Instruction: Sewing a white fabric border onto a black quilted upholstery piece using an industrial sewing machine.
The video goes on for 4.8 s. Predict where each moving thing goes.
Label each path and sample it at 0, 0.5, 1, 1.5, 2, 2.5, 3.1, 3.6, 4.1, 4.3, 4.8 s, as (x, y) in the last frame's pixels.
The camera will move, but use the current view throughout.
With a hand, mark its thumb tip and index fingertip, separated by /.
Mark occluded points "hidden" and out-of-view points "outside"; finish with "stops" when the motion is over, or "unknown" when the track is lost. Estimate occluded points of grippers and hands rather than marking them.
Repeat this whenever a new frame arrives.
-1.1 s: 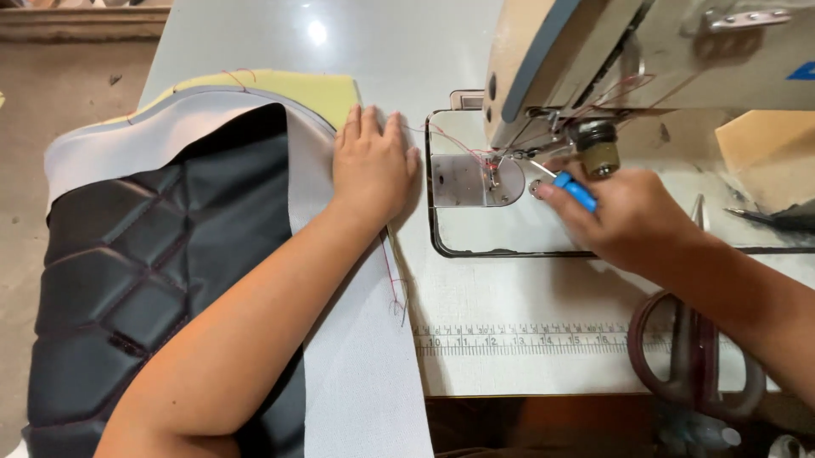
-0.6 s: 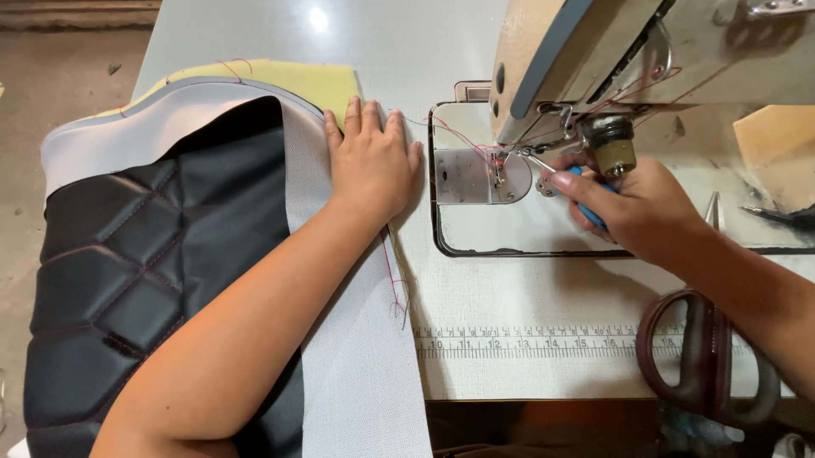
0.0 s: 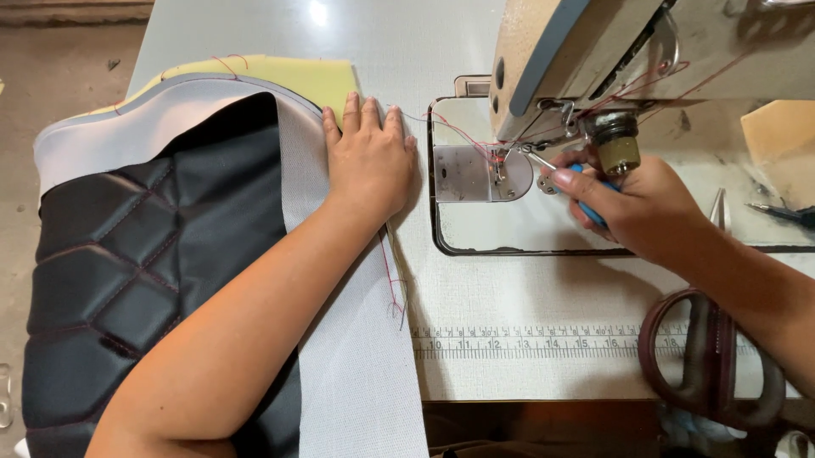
black quilted upholstery piece with white border: (209, 270) (209, 270) (209, 270) (209, 270) (217, 274) (244, 298) (314, 273) (342, 207) (331, 232) stops
blue-handled screwdriver: (570, 181) (572, 181) (572, 181) (573, 192) (581, 195) (701, 223) outside stops
left hand: (411, 138)/(393, 109) (412, 140)/(394, 109) (412, 138)/(394, 107) (408, 143)/(396, 110) (357, 132)/(330, 104) (383, 107)/(366, 116) (473, 220)/(490, 203) (490, 151)/(486, 148) (489, 201)/(500, 190) (490, 214)/(503, 203) (502, 201)/(524, 166)
right hand: (562, 175)/(551, 189) (563, 174)/(555, 194) (559, 172)/(552, 185) (562, 167)/(549, 180) (563, 194)/(563, 202) (789, 239)/(803, 198) (516, 299)/(495, 271) (534, 231)/(516, 210) (544, 251)/(532, 227) (528, 173)/(545, 164) (509, 191)/(514, 193)

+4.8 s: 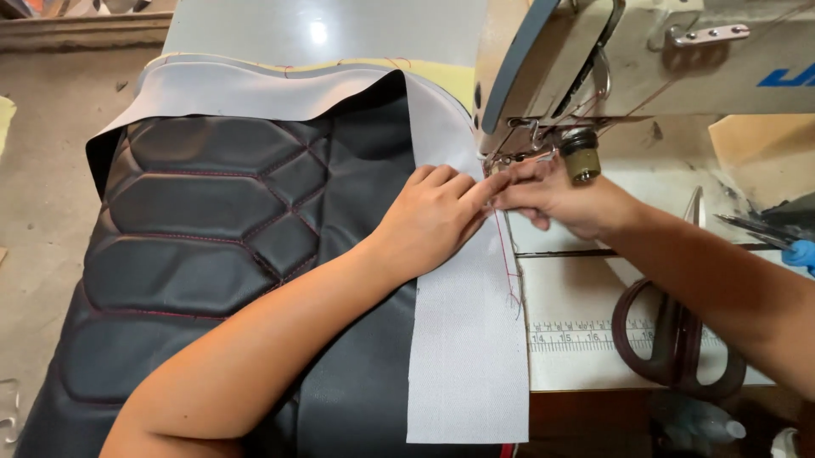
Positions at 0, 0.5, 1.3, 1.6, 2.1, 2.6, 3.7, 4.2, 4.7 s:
black quilted upholstery piece with white border: (329, 242) (332, 240) (333, 240) (337, 236) (334, 238) (332, 237) (331, 212) (335, 196) (332, 191)
left hand: (486, 209)/(504, 177) (485, 192)/(486, 188) (477, 190)/(473, 196) (475, 190)/(472, 195) (460, 233)/(484, 212) (452, 219)/(480, 202) (455, 200)/(494, 203) (475, 216)/(478, 207) (485, 255)/(490, 241)

